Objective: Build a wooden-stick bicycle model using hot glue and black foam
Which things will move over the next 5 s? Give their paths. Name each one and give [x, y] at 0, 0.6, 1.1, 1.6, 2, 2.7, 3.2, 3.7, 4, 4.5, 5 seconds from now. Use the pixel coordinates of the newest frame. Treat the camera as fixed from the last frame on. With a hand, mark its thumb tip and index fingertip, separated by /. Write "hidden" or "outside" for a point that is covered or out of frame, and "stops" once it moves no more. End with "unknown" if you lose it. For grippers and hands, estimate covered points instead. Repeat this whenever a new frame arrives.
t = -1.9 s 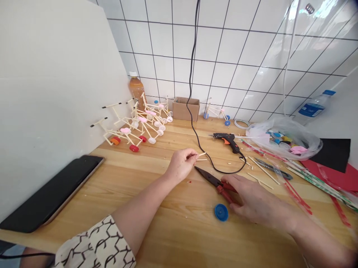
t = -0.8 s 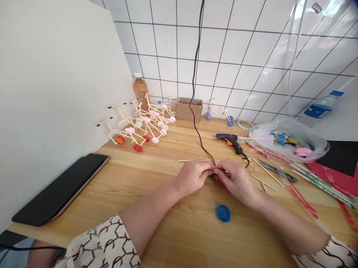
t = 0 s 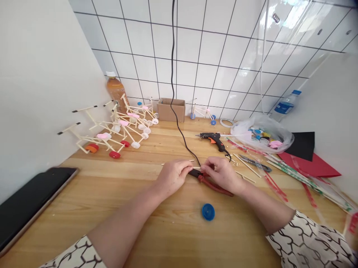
short wooden stick: [196, 168] [191, 165] [188, 162] [187, 161] [189, 162] [189, 162] [189, 163] [189, 162] [196, 164] [194, 166] [190, 167]
small black foam strip: hidden hidden hidden hidden hidden hidden hidden [234, 155] [227, 149] [198, 159] [195, 163]
left hand: [191, 167]/[193, 172] [186, 164]/[189, 167] [180, 159]/[182, 162] [180, 159]/[183, 162] [183, 161]/[185, 164] [184, 162]/[186, 165] [184, 162]/[187, 165] [186, 162]/[189, 165] [194, 166]/[196, 169] [193, 165]/[191, 166] [197, 167]/[192, 166]
right hand: [202, 166]/[205, 173] [281, 137]/[282, 140] unknown

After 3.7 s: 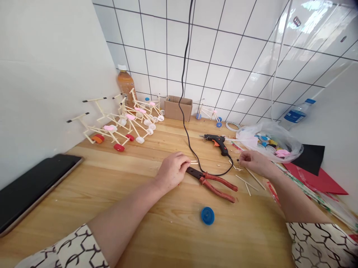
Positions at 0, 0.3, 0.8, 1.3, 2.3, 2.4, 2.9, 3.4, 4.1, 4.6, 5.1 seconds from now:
short wooden stick: [192, 163] [199, 166] [198, 168] [194, 168] [195, 165] [195, 165] [195, 166] [188, 162] stops
small black foam strip: [238, 160] [233, 154] [203, 160] [198, 165] [199, 165] [199, 165] [199, 166] [201, 162] [200, 165] [197, 163] [197, 164]
left hand: [189, 163]/[192, 166] [198, 167]/[199, 170] [197, 167]/[195, 167] [200, 169]/[196, 167] [197, 165]/[197, 171] [197, 166]/[196, 171] [198, 167]/[197, 166] [202, 165]/[201, 161] [202, 164]/[200, 162] [199, 162]/[197, 162] [198, 163]/[195, 162]
right hand: [240, 162]/[243, 164] [232, 156]/[235, 155] [201, 164]/[204, 164] [196, 168]/[199, 171] [198, 167]/[201, 166] [198, 167]/[200, 166] [198, 166]/[201, 168] [202, 163]/[202, 166] [200, 165]/[199, 166] [201, 163]/[199, 162] [219, 147]/[223, 146]

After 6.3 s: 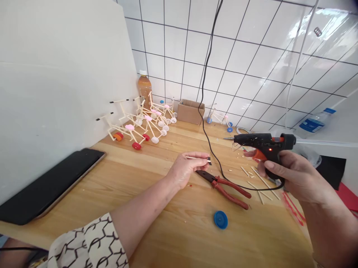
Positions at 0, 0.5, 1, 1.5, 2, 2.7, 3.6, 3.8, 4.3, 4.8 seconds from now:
black hot glue gun: [267, 146] [253, 158] [249, 160] stops
right hand: [263, 161]/[258, 162] [255, 176]/[247, 167] [250, 178]/[245, 172] [249, 177]/[240, 167] [249, 177]/[239, 166] [249, 177]/[241, 168] stops

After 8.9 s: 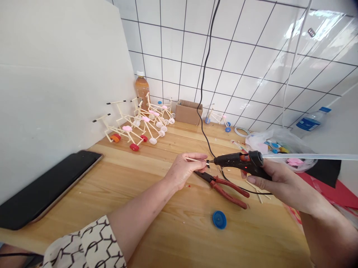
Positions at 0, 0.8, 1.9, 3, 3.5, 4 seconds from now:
right hand: [246, 176]/[239, 169] [246, 176]/[238, 170] [250, 172]/[247, 168] [247, 176]/[241, 169] stops

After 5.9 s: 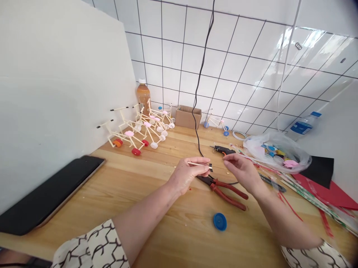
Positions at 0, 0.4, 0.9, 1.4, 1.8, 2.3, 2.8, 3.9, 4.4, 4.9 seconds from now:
small black foam strip: [210, 167] [213, 168] [214, 169] [214, 170] [214, 171] [214, 170] [214, 168] [215, 171] stops
left hand: [212, 168]/[211, 161] [213, 170]/[211, 165] [215, 169]/[210, 168] [217, 170]/[211, 168] [216, 170]/[211, 169] [216, 170]/[211, 168] [217, 171]/[211, 169] [217, 170]/[214, 168] stops
right hand: [223, 161]/[222, 160] [216, 172]/[215, 169] [214, 173]/[215, 169] [215, 172]/[216, 170] [216, 173]/[217, 169] [216, 173]/[216, 169] [215, 173]/[217, 169] [216, 172]/[218, 171] stops

